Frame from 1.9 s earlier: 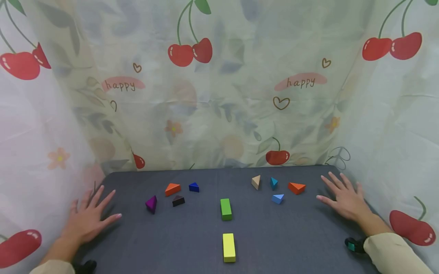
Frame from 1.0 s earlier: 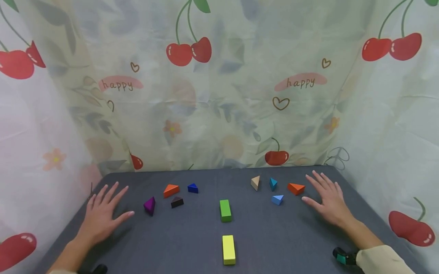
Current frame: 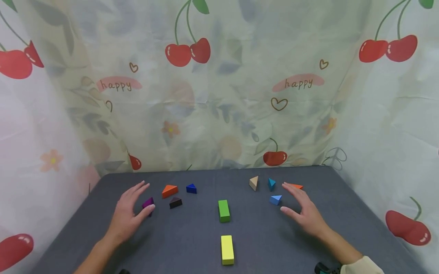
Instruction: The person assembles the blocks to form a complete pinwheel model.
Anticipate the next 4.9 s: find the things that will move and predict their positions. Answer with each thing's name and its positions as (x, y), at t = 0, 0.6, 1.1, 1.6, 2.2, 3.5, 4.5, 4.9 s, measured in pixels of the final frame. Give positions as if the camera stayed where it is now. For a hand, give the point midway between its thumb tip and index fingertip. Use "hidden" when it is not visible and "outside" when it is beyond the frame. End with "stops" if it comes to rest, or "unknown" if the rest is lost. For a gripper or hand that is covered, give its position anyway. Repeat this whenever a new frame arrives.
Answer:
yellow rectangular block: (227, 250) (227, 250) (227, 250) (227, 250) (227, 250) (227, 249) (230, 234) (231, 234)
left hand: (155, 193) (172, 192) (183, 194) (197, 196) (209, 201) (223, 205) stops
right hand: (279, 194) (267, 200) (254, 206) (243, 213) (231, 228) (227, 242) (230, 229) (231, 227)

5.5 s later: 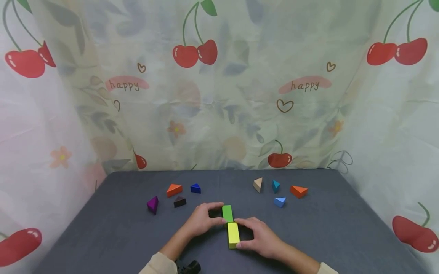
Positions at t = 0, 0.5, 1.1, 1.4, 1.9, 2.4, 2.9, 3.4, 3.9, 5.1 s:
left hand: (226, 208) (227, 209) (228, 210) (228, 210) (232, 215) (233, 221) stops
right hand: (234, 228) (232, 229) (231, 230) (231, 230) (232, 231) (234, 231) (236, 227) (242, 214) (250, 198) (271, 195)

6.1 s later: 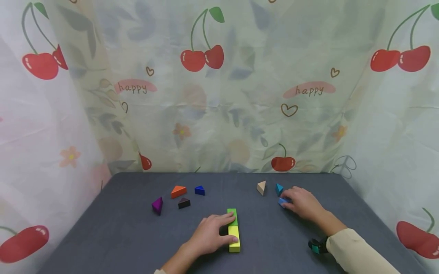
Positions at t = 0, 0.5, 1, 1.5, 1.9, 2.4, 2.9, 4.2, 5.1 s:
light blue triangular block: (283, 201) (274, 197) (263, 196) (255, 196) (247, 197) (239, 199) (235, 202) (231, 205) (230, 205)
right hand: (279, 200) (270, 197) (260, 195) (250, 195) (243, 196) (236, 198) (233, 201) stops

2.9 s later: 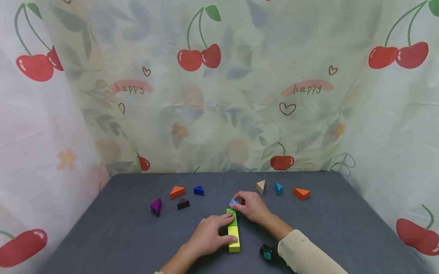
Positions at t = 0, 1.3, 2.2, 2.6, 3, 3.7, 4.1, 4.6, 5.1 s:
right hand: (232, 201) (231, 202) (230, 203) (230, 203) (231, 202) (241, 185) (248, 180) (253, 180) (256, 184)

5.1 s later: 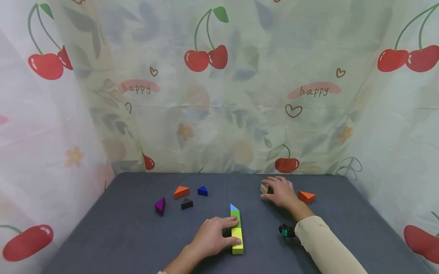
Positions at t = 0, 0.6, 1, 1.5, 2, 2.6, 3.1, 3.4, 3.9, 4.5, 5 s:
beige wooden triangular block: (264, 189) (264, 189) (262, 187) (256, 187) (251, 190) (244, 195) (242, 199) (243, 199) (240, 200) (237, 202) (237, 204)
right hand: (261, 186) (261, 187) (259, 186) (253, 186) (249, 188) (241, 193) (240, 196) (241, 195) (239, 194) (236, 197) (235, 199)

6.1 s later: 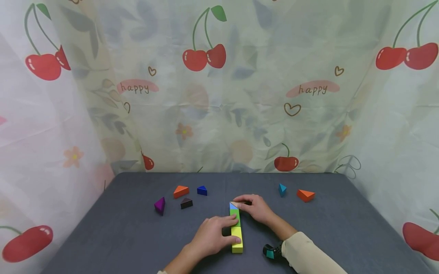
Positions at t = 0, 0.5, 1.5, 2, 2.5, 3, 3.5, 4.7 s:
right hand: (234, 200) (239, 198) (251, 197) (249, 195) (237, 199) (236, 199) (236, 196) (266, 181)

